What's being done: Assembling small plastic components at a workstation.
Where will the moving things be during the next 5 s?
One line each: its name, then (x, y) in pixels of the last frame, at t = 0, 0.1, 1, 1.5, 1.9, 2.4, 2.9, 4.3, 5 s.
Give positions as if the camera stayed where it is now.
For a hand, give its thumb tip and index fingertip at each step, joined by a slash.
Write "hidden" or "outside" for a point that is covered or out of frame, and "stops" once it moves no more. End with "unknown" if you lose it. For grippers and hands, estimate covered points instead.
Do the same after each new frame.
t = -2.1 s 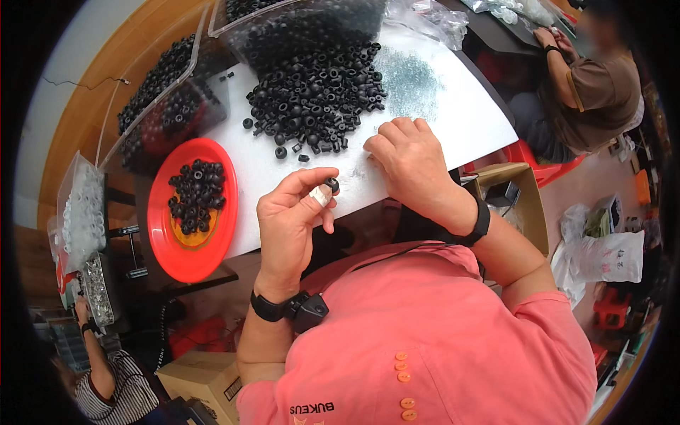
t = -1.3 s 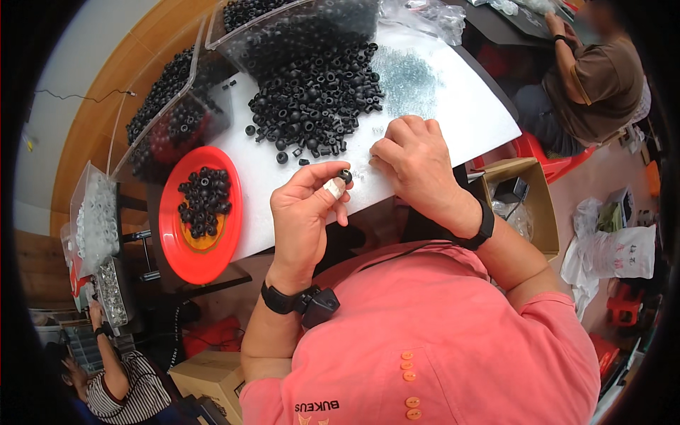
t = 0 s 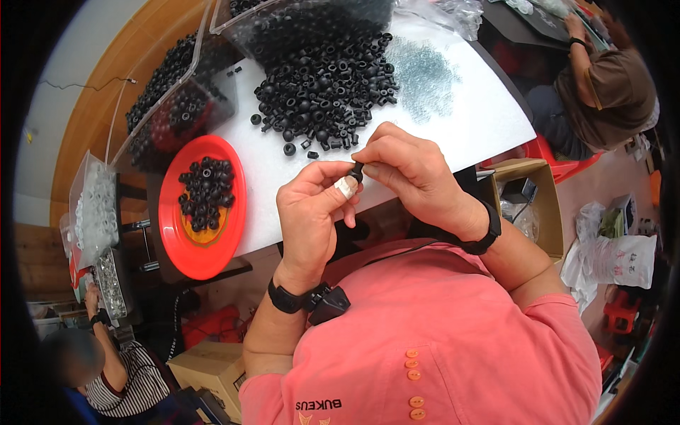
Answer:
black plastic ball housing: (356, 176) (356, 176) (354, 176) (354, 177) (352, 175) (354, 176) (354, 178) (361, 184) (347, 201)
left hand: (350, 178)/(353, 165) (351, 178)/(353, 165) (348, 180)/(350, 165) (349, 182)/(350, 165) (344, 179)/(346, 163) (346, 178)/(349, 164) (349, 181)/(350, 167) (353, 184)/(362, 176) (339, 197)/(351, 193)
right hand: (368, 167)/(369, 161) (368, 166)/(366, 159) (367, 171)/(359, 167) (363, 169)/(356, 163) (364, 167)/(362, 165) (366, 166)/(366, 163) (371, 171)/(369, 166) (365, 190)/(377, 183) (351, 202)/(363, 202)

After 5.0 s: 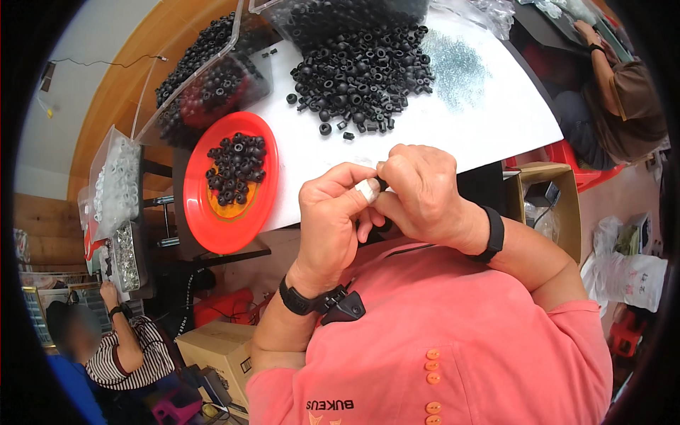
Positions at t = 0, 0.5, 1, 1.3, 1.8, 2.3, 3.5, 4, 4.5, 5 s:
black plastic ball housing: (380, 184) hidden hidden hidden (359, 165) (363, 163) hidden hidden hidden hidden
left hand: (373, 179)/(384, 177) (340, 193)/(346, 171) (349, 195)/(357, 177) (351, 190)/(366, 174) (352, 176)/(357, 162) (357, 169)/(360, 160) (237, 176)/(232, 163) (332, 151)/(337, 136) (338, 144)/(342, 134) (353, 120)/(352, 112)
right hand: (384, 186)/(397, 185) (365, 188)/(371, 178) (363, 177)/(377, 169) (372, 175)/(379, 164) (374, 158)/(372, 158) (378, 155)/(379, 156) (433, 105)/(431, 103) (409, 158)/(410, 157) (412, 149)/(418, 150) (414, 134)/(418, 130)

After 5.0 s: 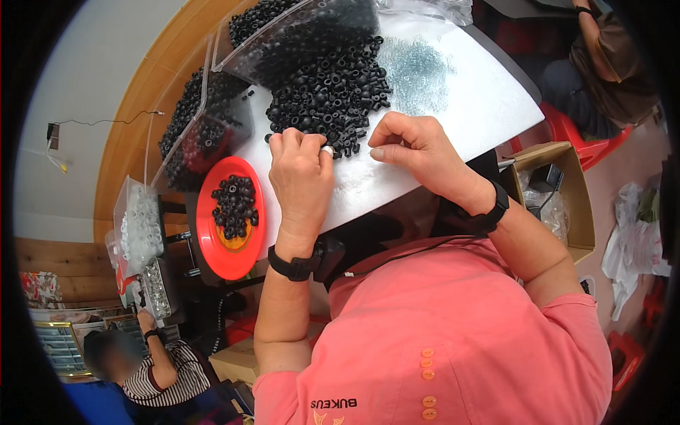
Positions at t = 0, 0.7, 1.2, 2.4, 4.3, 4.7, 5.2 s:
black plastic ball housing: hidden (328, 185) (321, 183) (358, 184) (298, 200) (313, 198) (351, 173)
left hand: (322, 148)/(320, 141) (325, 194)/(327, 184) (313, 189)/(319, 177) (344, 186)/(356, 170) (287, 207)/(301, 185) (304, 203)/(317, 182) (344, 179)/(355, 160)
right hand: (376, 152)/(381, 147) (381, 157)/(384, 150) (372, 144)/(376, 141) (366, 189)/(370, 189) (355, 170)/(354, 162) (402, 157)/(401, 154) (393, 153)/(393, 153)

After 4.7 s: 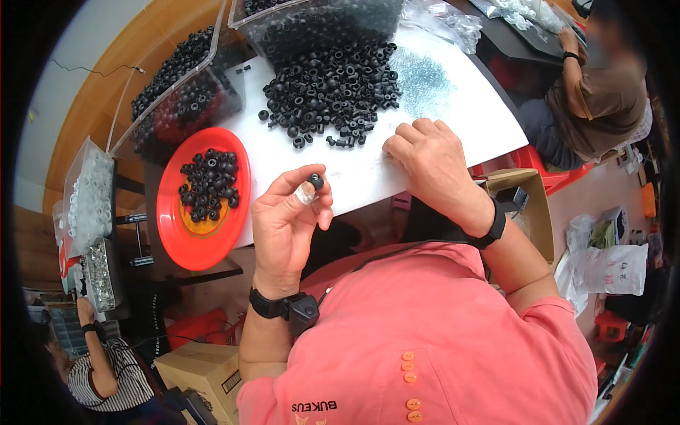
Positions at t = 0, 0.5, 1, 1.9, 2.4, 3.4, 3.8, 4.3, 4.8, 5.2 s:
black plastic ball housing: (314, 182) (357, 163) (363, 167) (364, 168) (361, 170) (363, 171) (372, 167) (369, 170) (370, 174) (376, 177)
small black plastic plunger: hidden hidden (385, 146) (370, 159) (367, 161) (366, 164) (376, 160) (374, 161) (372, 164) (377, 170)
left hand: (306, 185)/(319, 166) (351, 167)/(360, 150) (359, 170)/(365, 156) (358, 170)/(360, 159) (356, 170)/(359, 161) (356, 171)/(356, 160) (366, 172)/(373, 169) (365, 171)/(369, 170) (365, 173)/(371, 175) (371, 178)/(376, 182)
right hand: (400, 158)/(400, 154) (393, 153)/(392, 153) (386, 154)/(396, 150) (376, 163)/(379, 156) (378, 174)/(383, 162) (369, 182)/(373, 169) (377, 169)/(386, 160) (376, 168)/(387, 160) (377, 176)/(383, 167) (372, 180)/(386, 170)

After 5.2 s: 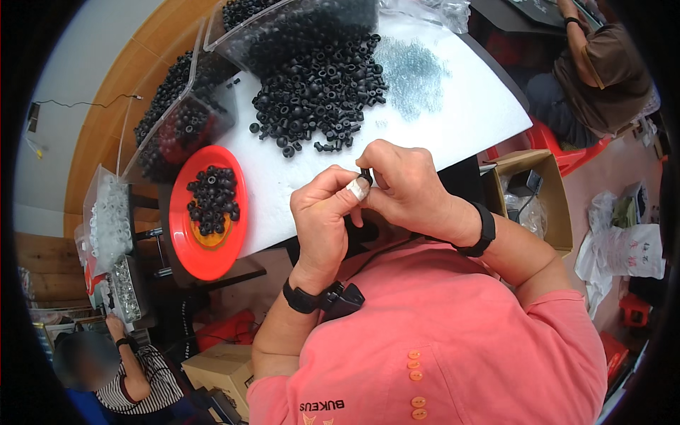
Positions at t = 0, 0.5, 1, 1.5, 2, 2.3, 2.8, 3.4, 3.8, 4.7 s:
black plastic ball housing: (365, 178) (371, 179) (373, 171) (375, 164) (375, 166) (376, 170) (378, 174) hidden hidden (372, 163)
left hand: (360, 181)/(367, 184) (358, 187)/(363, 183) (358, 189)/(370, 176) (363, 172)/(370, 163) (366, 173)/(372, 164) (363, 180)/(371, 167) (374, 183)/(370, 177) (373, 172)/(373, 166) (374, 165)/(376, 160) (366, 166)/(367, 161)
right hand: (363, 182)/(375, 170) (369, 180)/(380, 170) (376, 178)/(381, 165) (383, 167)/(380, 162) (386, 160)/(386, 159) (384, 163)/(388, 160) (388, 173)/(394, 169) (388, 157)/(389, 159) (389, 153)/(392, 154) (387, 149)/(387, 148)

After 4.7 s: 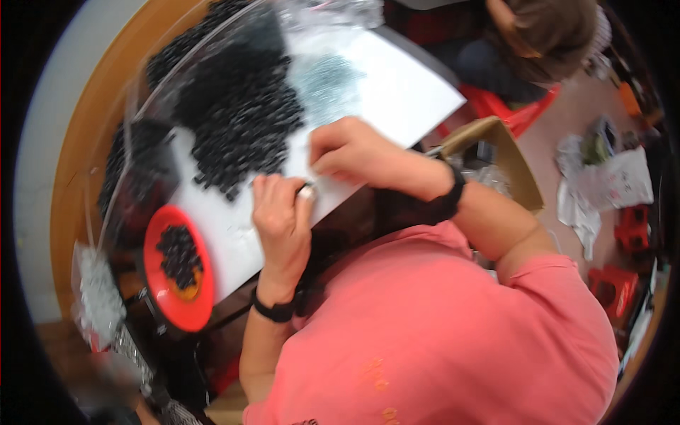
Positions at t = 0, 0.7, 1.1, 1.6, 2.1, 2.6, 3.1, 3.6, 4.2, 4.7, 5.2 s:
tiny metal spring: hidden hidden hidden hidden hidden hidden (306, 174) (303, 186) (307, 190) stops
handful of black plastic parts: hidden hidden hidden hidden hidden hidden hidden (249, 158) (252, 193) (252, 229) (258, 211)
left hand: (303, 190)/(302, 185) (198, 241)/(187, 228) (291, 151)/(297, 140) (294, 165)/(294, 158) (298, 169)/(296, 164) (295, 172)/(304, 166) (286, 184)/(296, 179) (286, 173)/(250, 136) (271, 217)/(261, 181) (259, 241)/(235, 230) (252, 233)/(248, 220)
right hand: (318, 169)/(319, 167) (338, 151)/(333, 154) (342, 146)/(336, 145) (309, 156)/(311, 156) (307, 156)/(316, 161) (320, 142)/(318, 135) (306, 178)/(300, 176) (310, 189)/(310, 182) (317, 189)/(313, 184) stops

